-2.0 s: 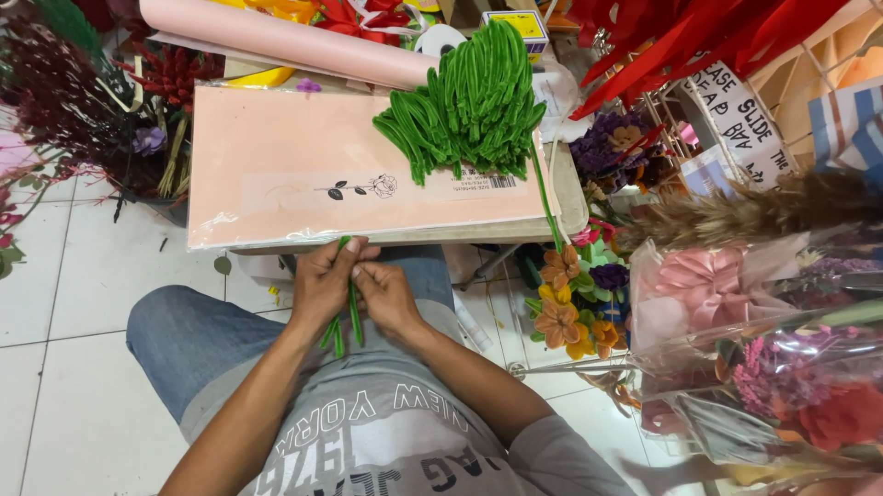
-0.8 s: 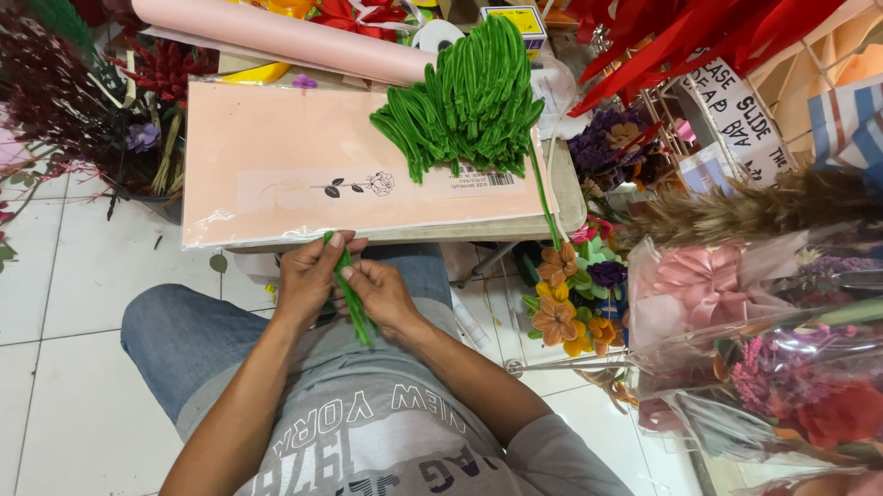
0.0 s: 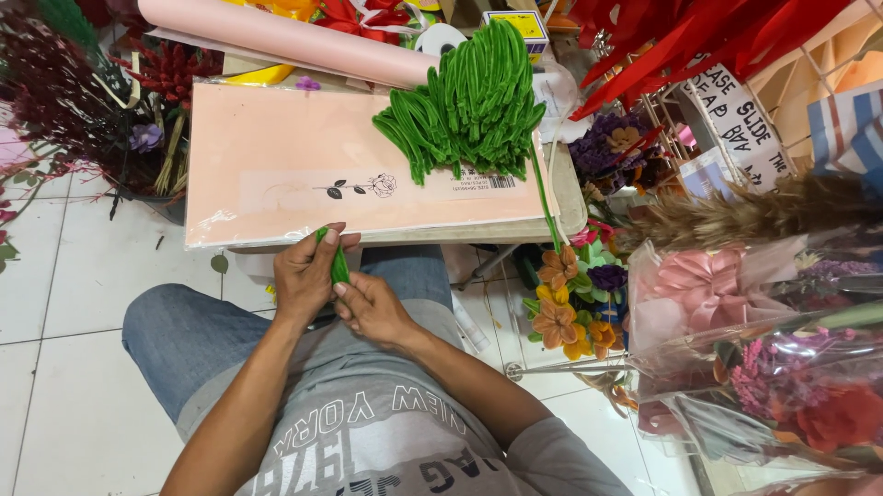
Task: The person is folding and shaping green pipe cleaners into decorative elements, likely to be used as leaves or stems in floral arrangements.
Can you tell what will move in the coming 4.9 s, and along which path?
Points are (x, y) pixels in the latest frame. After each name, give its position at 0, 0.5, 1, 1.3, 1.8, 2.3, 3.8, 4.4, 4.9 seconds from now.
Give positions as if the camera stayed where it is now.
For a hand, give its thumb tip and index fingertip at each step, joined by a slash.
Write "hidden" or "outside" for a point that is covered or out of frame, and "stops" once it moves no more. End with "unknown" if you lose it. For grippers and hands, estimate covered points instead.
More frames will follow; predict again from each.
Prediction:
folded green pipe cleaner leaf: (339, 269) (336, 252) (342, 266) (342, 265) (338, 264) (340, 242) (340, 258) (341, 269) (348, 267)
left hand: (334, 233)/(345, 225) (360, 257)/(368, 255) (331, 233)/(333, 237) (333, 227)/(337, 229) (328, 227)/(335, 238) (363, 259)/(369, 267) (320, 226)/(328, 244) (327, 243)/(335, 241) (343, 252)/(342, 242)
right hand: (338, 284)/(332, 299) (349, 283)/(339, 303) (356, 284)/(345, 305) (350, 284)/(339, 304) (349, 285)/(338, 306) (369, 266)/(370, 278) (357, 284)/(343, 301) (349, 287)/(340, 288) (354, 282)/(344, 286)

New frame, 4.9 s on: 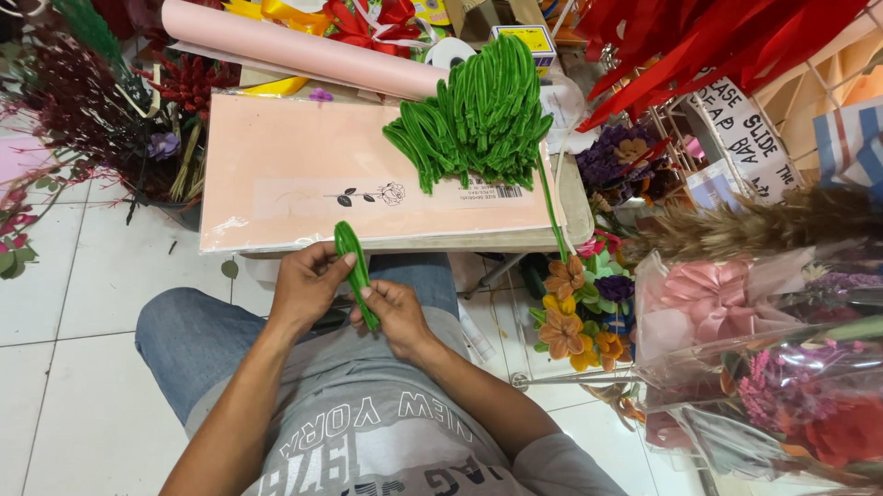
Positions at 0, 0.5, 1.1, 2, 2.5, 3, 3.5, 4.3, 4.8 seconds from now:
folded green pipe cleaner leaf: (357, 273) (354, 263) (341, 274) (342, 278) (359, 259) (360, 283) (368, 281) (368, 255) (359, 256)
left hand: (353, 258)/(352, 248) (369, 266)/(359, 260) (331, 234)/(354, 251) (334, 242)/(355, 259) (367, 282)/(385, 267) (352, 270)/(363, 260) (359, 275)/(363, 280) (373, 282)/(381, 282) (366, 277)/(372, 279)
right hand: (363, 288)/(353, 292) (361, 289)/(350, 296) (356, 295)/(345, 314) (357, 299)/(344, 319) (372, 286)/(363, 306) (378, 300)/(367, 325) (386, 295)/(371, 320) (379, 286)/(367, 311) (365, 298)/(358, 319)

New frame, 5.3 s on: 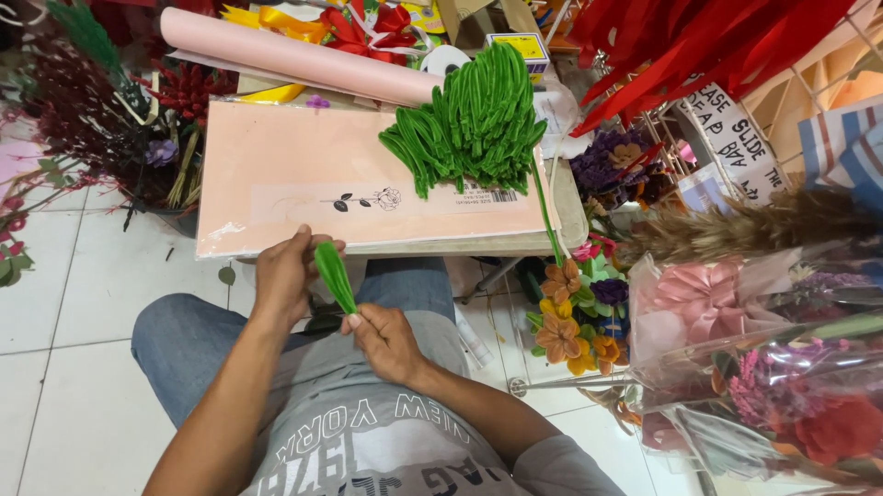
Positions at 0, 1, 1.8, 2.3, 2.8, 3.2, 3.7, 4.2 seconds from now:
folded green pipe cleaner leaf: (337, 281) (376, 295) (367, 288) (354, 276) (379, 318) (358, 297) (357, 280) (353, 301)
left hand: (307, 226)/(329, 240) (369, 298)/(375, 293) (366, 289)/(373, 291) (357, 271)/(362, 269) (389, 319)/(398, 316) (365, 295)/(364, 293) (355, 280)/(362, 274) (359, 297)/(366, 297)
right hand: (354, 313)/(342, 334) (389, 293)/(379, 306) (400, 274)/(395, 268) (384, 285)/(379, 282) (392, 284)/(390, 283) (378, 283)/(372, 287) stops

